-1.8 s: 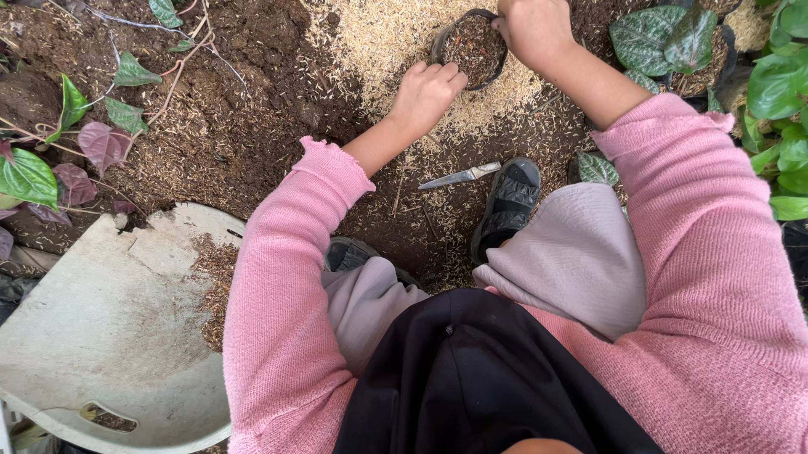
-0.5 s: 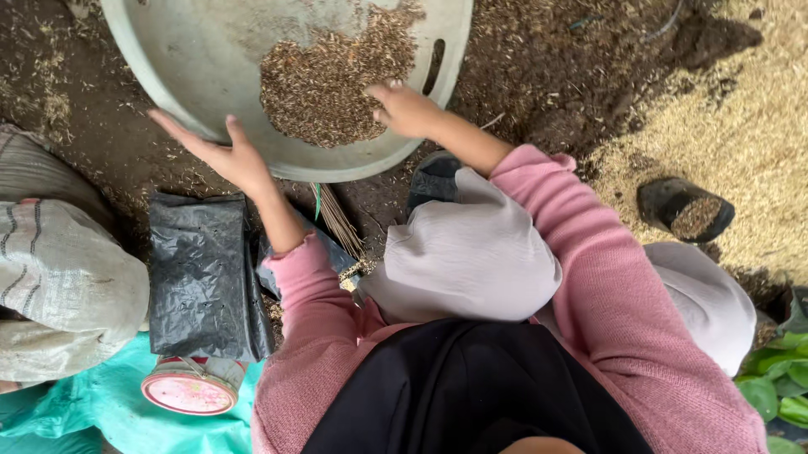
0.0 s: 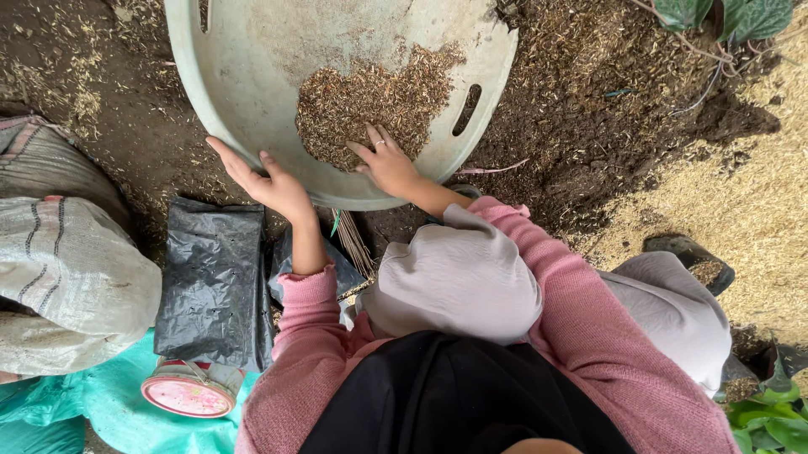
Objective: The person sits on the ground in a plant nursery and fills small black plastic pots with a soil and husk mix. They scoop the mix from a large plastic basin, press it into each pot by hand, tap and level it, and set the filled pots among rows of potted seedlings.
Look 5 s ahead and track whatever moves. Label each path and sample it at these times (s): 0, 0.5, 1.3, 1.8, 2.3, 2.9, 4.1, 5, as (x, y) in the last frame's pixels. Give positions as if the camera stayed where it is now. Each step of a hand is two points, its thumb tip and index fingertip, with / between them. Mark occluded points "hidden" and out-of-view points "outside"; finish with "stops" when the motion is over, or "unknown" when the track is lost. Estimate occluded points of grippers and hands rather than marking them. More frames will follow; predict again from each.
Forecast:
broken pale green plastic basin: (335, 73) (331, 75) (342, 37) stops
left hand: (265, 155)/(207, 139) (263, 160)/(203, 142) (556, 145)/(622, 121) (600, 229)/(630, 232) (613, 261)/(636, 242) (604, 266)/(630, 232) (602, 260)/(627, 226) (608, 270)/(641, 240)
right hand: (353, 167)/(342, 136) (358, 142)/(348, 121) (682, 259)/(687, 243) (651, 272)/(668, 261) (658, 275)/(660, 268) (641, 273)/(645, 258) (650, 282)/(664, 266) (649, 281)/(664, 262)

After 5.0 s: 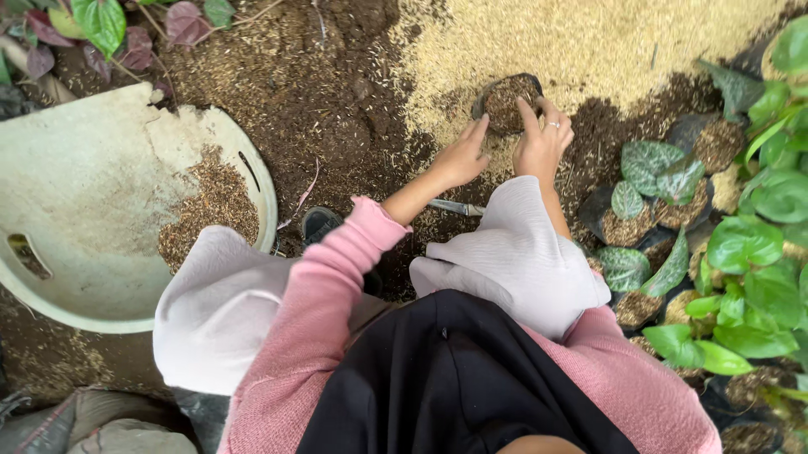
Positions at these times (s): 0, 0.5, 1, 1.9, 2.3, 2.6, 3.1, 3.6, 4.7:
broken pale green plastic basin: (124, 208) (124, 208) (135, 204) (105, 321) (108, 341) (113, 329) (115, 329) (107, 305) (107, 305)
left hand: (490, 156)/(487, 108) (298, 135)/(293, 104) (198, 295)/(187, 332) (237, 324)/(234, 312) (217, 327)/(219, 314) (168, 344)/(188, 313) (167, 339)/(189, 312) (340, 197)/(344, 177) (450, 196)/(468, 187)
right hand: (531, 130)/(517, 104) (535, 111)/(528, 96) (521, 91)/(523, 62) (489, 93)/(478, 85) (502, 97)/(493, 93) (580, 90)/(573, 80) (532, 87)/(520, 80) unknown

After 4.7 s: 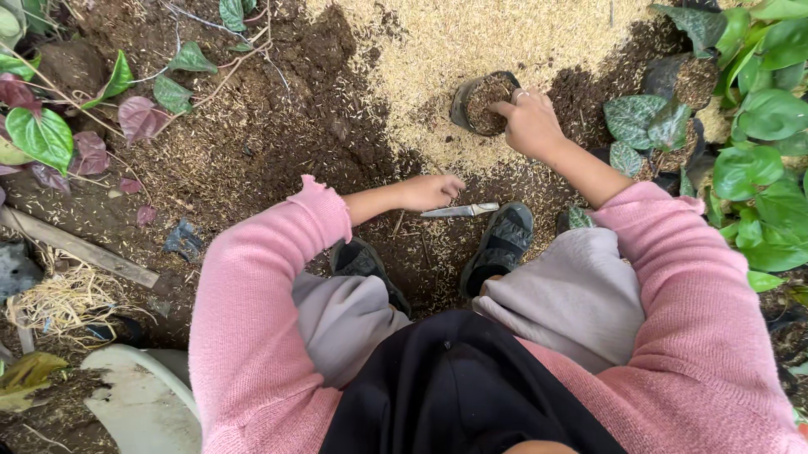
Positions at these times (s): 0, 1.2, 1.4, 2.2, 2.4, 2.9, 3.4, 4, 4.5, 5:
left hand: (449, 198)/(463, 184) (471, 128)/(466, 77) (474, 128)/(469, 75) (414, 253)/(430, 243) (407, 255)/(424, 239) (410, 251)/(424, 233) (407, 249)/(421, 232) (390, 246)/(404, 228) (388, 246)/(401, 228) (386, 246)/(396, 228)
right hand: (513, 122)/(491, 106) (503, 122)/(488, 96) (494, 128)/(480, 101) (459, 96)/(447, 88) (374, 128)/(366, 102) (345, 129)/(337, 115) (359, 121)/(357, 113) (508, 93)/(499, 89) (496, 109)/(499, 100) (508, 106)/(501, 102)

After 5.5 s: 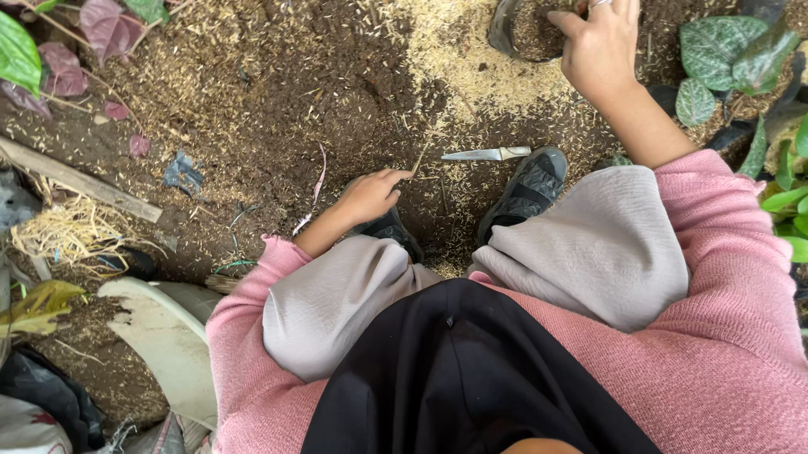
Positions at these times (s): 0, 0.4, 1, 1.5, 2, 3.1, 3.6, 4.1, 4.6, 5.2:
left hand: (396, 194)/(409, 173) (395, 197)/(409, 175) (393, 200)/(403, 178) (396, 197)/(409, 176) (396, 197)/(408, 175) (399, 188)/(421, 174) (383, 211)/(399, 194) (383, 209)/(400, 193) (438, 145)/(460, 140) (655, 115)/(670, 79)
right hand: (582, 32)/(558, 19) (408, 71)/(398, 43) (371, 53)/(360, 45) (529, 22)/(535, 12) (578, 43)/(556, 22) (490, 156)/(488, 149) unknown

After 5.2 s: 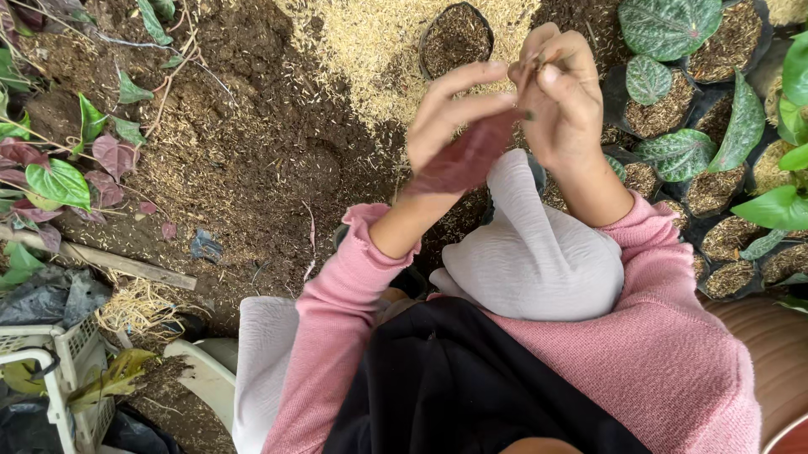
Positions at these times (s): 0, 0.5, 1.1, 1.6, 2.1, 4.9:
green leaf cutting with purple underside: (465, 154) (441, 97) (393, 83) (389, 85) (398, 74) (432, 57)
left hand: (514, 122)/(503, 91) (476, 116)/(467, 80) (412, 86)/(424, 71) (401, 84)/(418, 59) (409, 72)/(422, 57) (432, 40)/(438, 57)
right hand: (548, 75)/(546, 68) (499, 85)/(500, 71) (480, 106)/(479, 97) (468, 91)/(470, 84) (460, 75)/(461, 63) (470, 56)/(466, 46)

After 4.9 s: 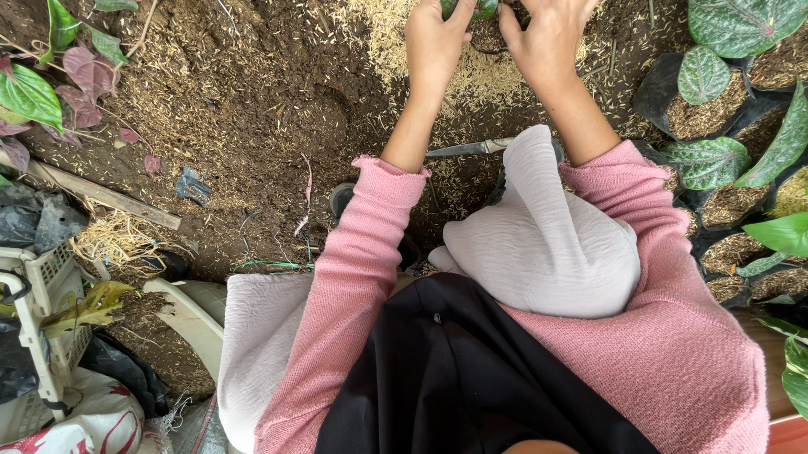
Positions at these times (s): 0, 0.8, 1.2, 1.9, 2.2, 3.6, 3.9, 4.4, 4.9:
left hand: outside/(476, 6) outside/(464, 1) outside/(465, 4) outside outside outside outside outside (436, 3)/outside

